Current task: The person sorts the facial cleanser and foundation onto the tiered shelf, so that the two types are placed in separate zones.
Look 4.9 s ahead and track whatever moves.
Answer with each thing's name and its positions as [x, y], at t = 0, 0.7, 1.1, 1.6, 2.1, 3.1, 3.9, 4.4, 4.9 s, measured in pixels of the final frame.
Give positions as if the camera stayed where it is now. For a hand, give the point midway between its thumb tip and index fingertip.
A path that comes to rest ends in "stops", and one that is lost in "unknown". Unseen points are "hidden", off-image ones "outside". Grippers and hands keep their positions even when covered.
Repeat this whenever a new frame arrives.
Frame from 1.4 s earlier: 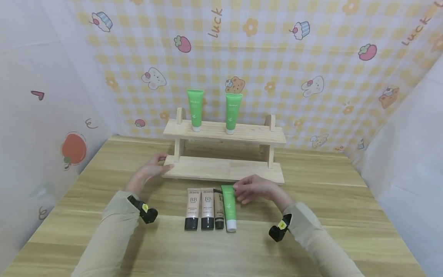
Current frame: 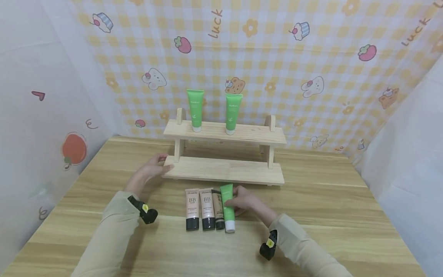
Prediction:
green facial cleanser tube: [228, 207] [230, 208] [231, 208] [232, 205] [234, 195] [242, 181] [250, 168] [251, 164] [252, 162]
right hand: [224, 203] [224, 204] [226, 206] [227, 200] [230, 190] [239, 176] [247, 164] [250, 160] [251, 157]

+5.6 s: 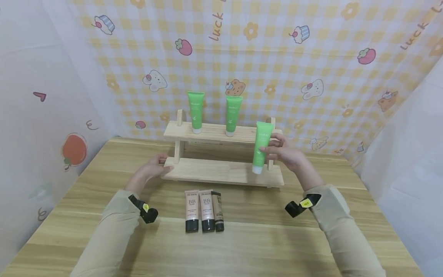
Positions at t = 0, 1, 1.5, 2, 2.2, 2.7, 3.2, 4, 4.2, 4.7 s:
green facial cleanser tube: [261, 147] [268, 132] [269, 123] [269, 118] stops
right hand: [260, 143] [267, 127] [269, 119] [268, 115] [269, 115] [266, 115] [265, 117] [266, 117] [266, 118] [271, 121]

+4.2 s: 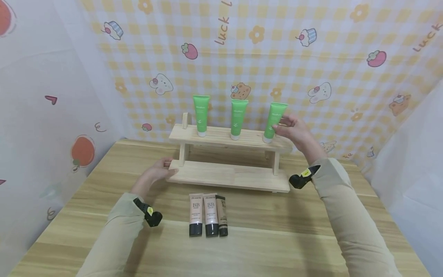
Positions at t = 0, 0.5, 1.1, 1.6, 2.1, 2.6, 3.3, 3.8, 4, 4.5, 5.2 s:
right hand: [271, 121] [276, 125] [272, 139] [267, 148] [254, 158] [244, 171] [231, 189] [225, 200] [223, 203] [220, 207] [214, 212]

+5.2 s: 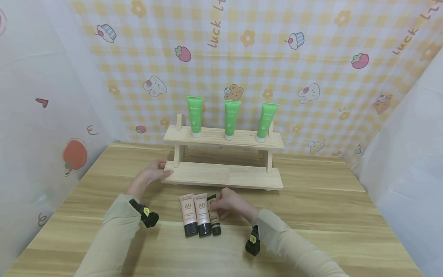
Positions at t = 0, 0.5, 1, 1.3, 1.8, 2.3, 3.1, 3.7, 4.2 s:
slim tan foundation tube with black cap: [214, 215] [215, 215] [217, 212] [217, 209] [212, 200] [206, 188] [199, 173] [196, 160] [193, 160]
right hand: [209, 212] [211, 211] [212, 207] [211, 203] [207, 195] [201, 182] [196, 165] [192, 156] [190, 155]

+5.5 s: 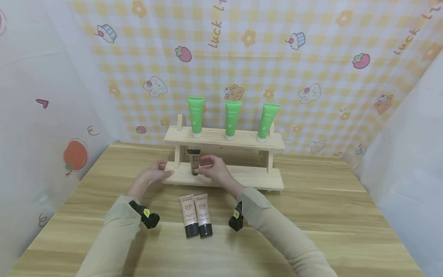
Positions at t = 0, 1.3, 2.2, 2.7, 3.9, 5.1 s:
beige BB cream tube with black cap: [204, 215] [204, 215] [203, 216] [202, 215] [206, 209] [218, 190]
right hand: [194, 165] [195, 188] [201, 204] [197, 210] [201, 205] [213, 183]

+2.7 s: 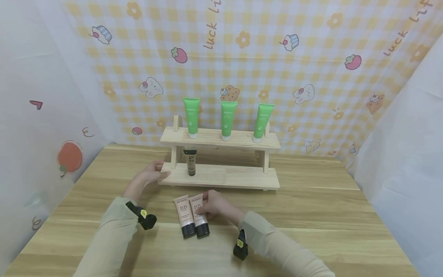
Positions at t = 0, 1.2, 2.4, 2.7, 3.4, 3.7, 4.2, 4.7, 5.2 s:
beige BB cream tube with black cap: [199, 215] [203, 209] [214, 190] [218, 185] [223, 169] [224, 164] stops
right hand: [194, 210] [198, 205] [210, 183] [214, 178] [221, 164] [223, 160] stops

